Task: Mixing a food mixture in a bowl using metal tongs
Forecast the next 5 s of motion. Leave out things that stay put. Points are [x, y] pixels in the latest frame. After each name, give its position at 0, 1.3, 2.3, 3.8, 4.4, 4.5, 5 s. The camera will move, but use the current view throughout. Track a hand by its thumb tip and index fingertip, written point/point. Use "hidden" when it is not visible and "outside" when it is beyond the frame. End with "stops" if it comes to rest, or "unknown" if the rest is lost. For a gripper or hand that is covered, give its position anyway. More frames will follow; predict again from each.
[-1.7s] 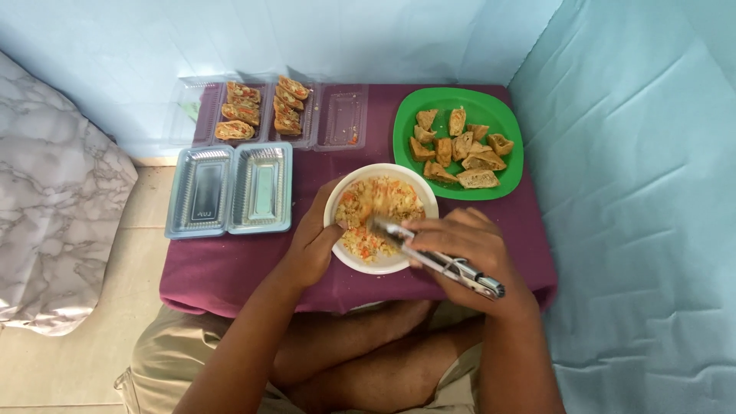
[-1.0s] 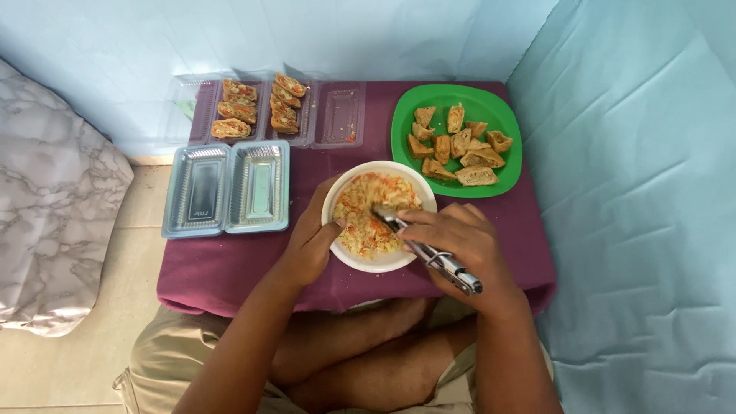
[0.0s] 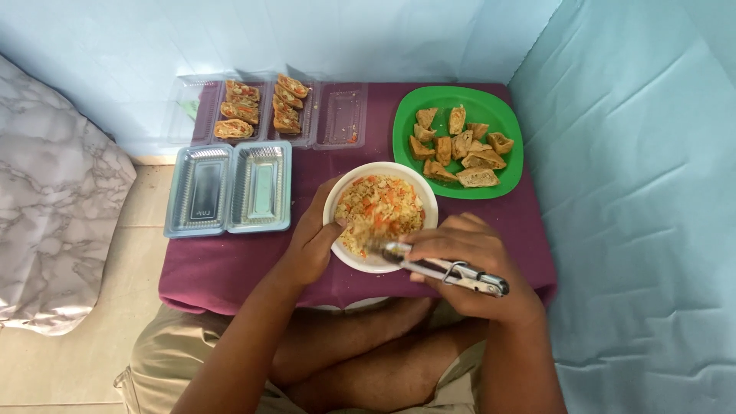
metal tongs: [442, 268] [439, 269] [437, 259] [436, 276] [427, 253] [433, 265] [430, 271]
right hand: [410, 267]/[408, 258] [418, 268]/[403, 257] [428, 252]/[407, 239] [414, 275]/[406, 270] [412, 248]/[397, 238] [413, 260]/[396, 252] [413, 266]/[401, 262]

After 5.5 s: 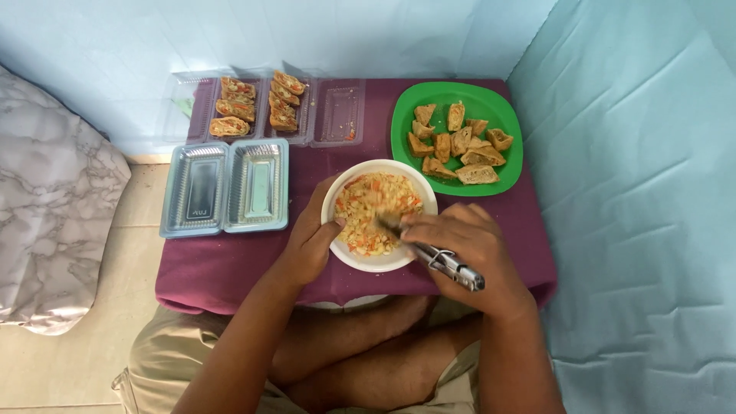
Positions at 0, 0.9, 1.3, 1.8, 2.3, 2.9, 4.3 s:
metal tongs: [430, 252] [443, 227] [438, 228] [444, 237] [448, 220] [430, 238] [450, 258]
right hand: [419, 245]/[403, 237] [411, 228]/[420, 207] [405, 232]/[413, 217] [417, 233]/[417, 229] [416, 225]/[429, 203] [400, 245]/[405, 229] [417, 263]/[422, 249]

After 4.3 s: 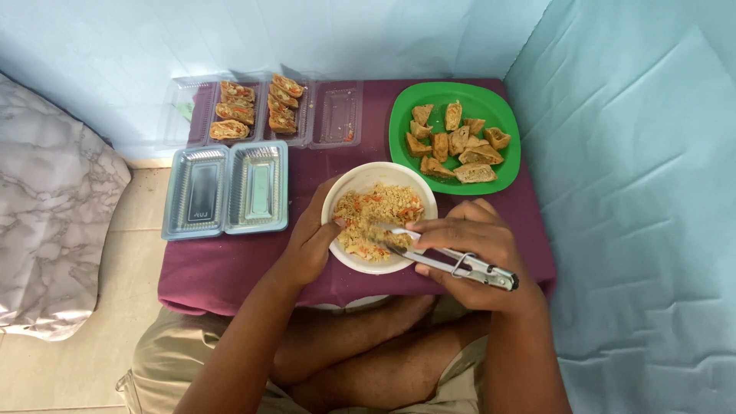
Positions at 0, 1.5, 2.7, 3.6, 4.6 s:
metal tongs: [446, 256] [428, 252] [433, 252] [427, 255] [433, 262]
right hand: [414, 262]/[418, 248] [409, 248]/[398, 239] [414, 251]/[401, 243] [411, 250]/[393, 243] [412, 257]/[397, 251]

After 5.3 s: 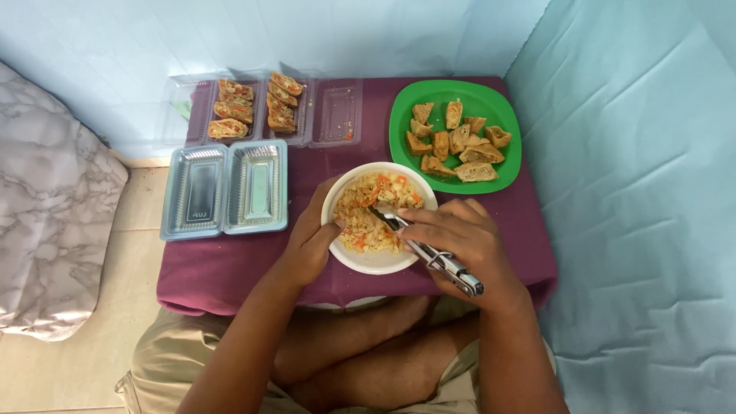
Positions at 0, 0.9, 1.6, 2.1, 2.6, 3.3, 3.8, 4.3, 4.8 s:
metal tongs: [427, 248] [445, 249] [420, 243] [445, 235] [437, 255] [430, 281] [433, 264] [441, 282] [431, 275]
left hand: [335, 218]/[350, 176] [337, 222]/[351, 177] [335, 222]/[351, 179] [338, 227]/[353, 182] [338, 223]/[353, 181] [340, 232]/[351, 185] [339, 233]/[351, 184] [339, 232]/[350, 184] [339, 222]/[352, 179]
right hand: [411, 244]/[396, 235] [421, 246]/[425, 225] [393, 245]/[394, 232] [414, 248]/[419, 221] [409, 262]/[409, 246] [420, 289]/[400, 271] [428, 276]/[409, 251] [427, 291]/[407, 271] [410, 281]/[401, 275]

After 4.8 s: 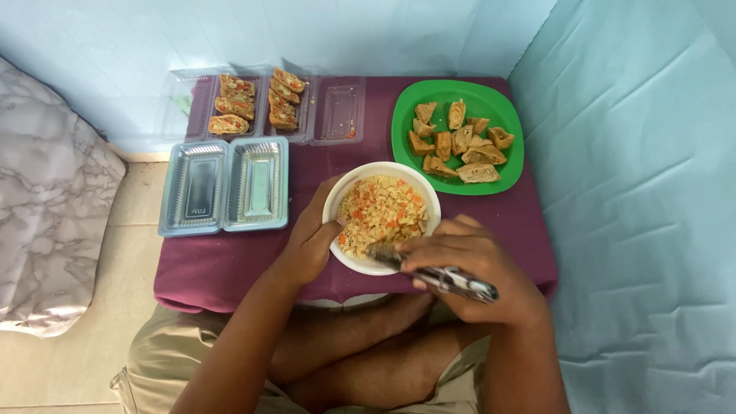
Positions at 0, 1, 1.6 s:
metal tongs: [435, 274] [429, 251] [425, 285]
right hand: [413, 279]/[404, 273] [405, 249]/[402, 239] [401, 285]/[392, 274]

